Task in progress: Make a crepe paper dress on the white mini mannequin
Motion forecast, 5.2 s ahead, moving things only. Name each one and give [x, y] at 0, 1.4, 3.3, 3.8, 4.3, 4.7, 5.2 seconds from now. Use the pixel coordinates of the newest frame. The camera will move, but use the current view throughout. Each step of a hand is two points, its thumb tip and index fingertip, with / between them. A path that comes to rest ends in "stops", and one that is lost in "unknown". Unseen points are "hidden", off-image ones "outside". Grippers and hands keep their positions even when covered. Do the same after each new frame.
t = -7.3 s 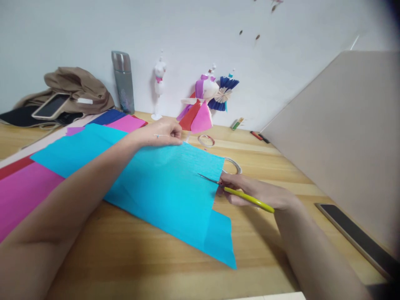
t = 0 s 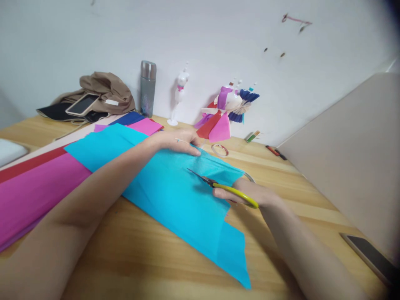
scissors with yellow and red handles: [223, 187] [227, 178] hidden [262, 145] [269, 142] [264, 145] [275, 131]
left hand: [199, 156]/[191, 155] [195, 150]/[187, 150] [204, 159]/[211, 158] [210, 162]/[214, 164] [205, 159]/[214, 163] [208, 162]/[219, 162] [200, 152]/[196, 152]
right hand: [210, 195]/[194, 179] [212, 175]/[199, 169] unknown

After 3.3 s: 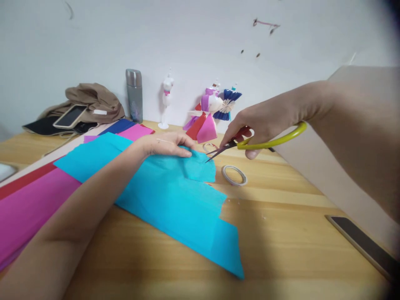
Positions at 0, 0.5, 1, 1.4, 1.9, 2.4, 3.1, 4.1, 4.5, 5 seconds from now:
scissors with yellow and red handles: hidden [245, 143] [246, 141] [242, 144] [250, 131] [226, 174] [207, 172] stops
left hand: [192, 161]/[198, 159] [197, 164]/[202, 165] [193, 161]/[202, 164] [196, 164]/[207, 162] [187, 155]/[184, 156] [182, 138]/[189, 131] [183, 139]/[191, 131] [184, 141]/[193, 133] [184, 141]/[193, 132] [185, 142]/[194, 129]

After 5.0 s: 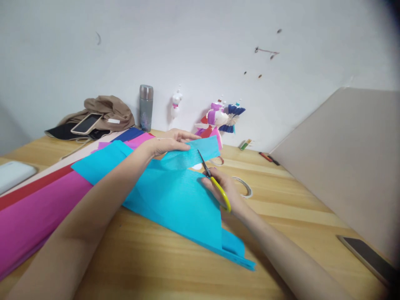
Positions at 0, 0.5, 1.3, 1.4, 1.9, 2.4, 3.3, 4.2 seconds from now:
scissors with yellow and red handles: [214, 181] [217, 181] [219, 185] stops
large turquoise crepe paper sheet: [165, 192] [165, 193] [165, 197] [165, 197] [165, 197] [165, 199] [165, 200] [165, 202]
left hand: [194, 152]/[202, 140] [192, 154]/[204, 143] [191, 161]/[204, 154] [191, 162]/[204, 155] [191, 162]/[206, 151] [193, 168]/[207, 159] [191, 171]/[206, 161] [188, 172]/[204, 162]
right hand: [200, 177]/[204, 183] [204, 178]/[203, 183] [207, 184]/[200, 183] [206, 183]/[200, 182] [210, 185]/[201, 184] [209, 186]/[197, 181] [204, 184]/[204, 191] [203, 187]/[202, 191]

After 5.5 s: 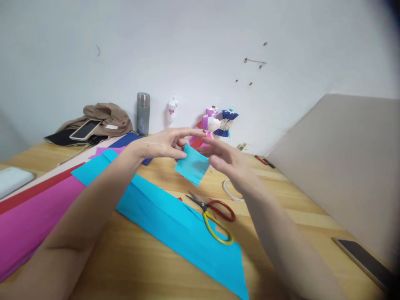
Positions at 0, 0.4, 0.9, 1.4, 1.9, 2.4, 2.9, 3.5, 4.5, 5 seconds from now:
small turquoise crepe paper piece: hidden [197, 166] [204, 159] [207, 154] [206, 155] [204, 157] [204, 155] [204, 154] [211, 147] [204, 150]
right hand: [203, 158]/[202, 147] [195, 164]/[200, 164] [209, 154]/[213, 158] [214, 150]/[219, 153] [214, 151]/[217, 154] [212, 152]/[216, 154] [211, 156]/[212, 152] [211, 156]/[219, 156] [212, 152]/[215, 157] [204, 157]/[205, 161]

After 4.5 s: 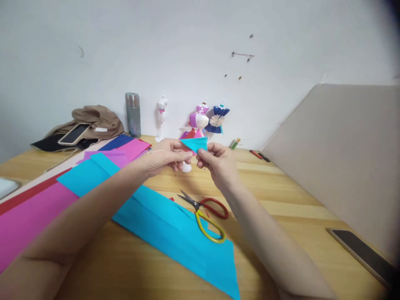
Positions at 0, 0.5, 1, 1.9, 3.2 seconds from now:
small turquoise crepe paper piece: [196, 145] [188, 149] [187, 147] [182, 161] [179, 137]
left hand: [196, 155]/[193, 156] [188, 145]/[184, 156] [188, 144]/[177, 150] [186, 164]/[177, 166] [177, 138]/[175, 139]
right hand: [196, 150]/[201, 155] [187, 155]/[191, 159] [181, 159]/[188, 163] [182, 160]/[188, 162] [213, 142]/[216, 144]

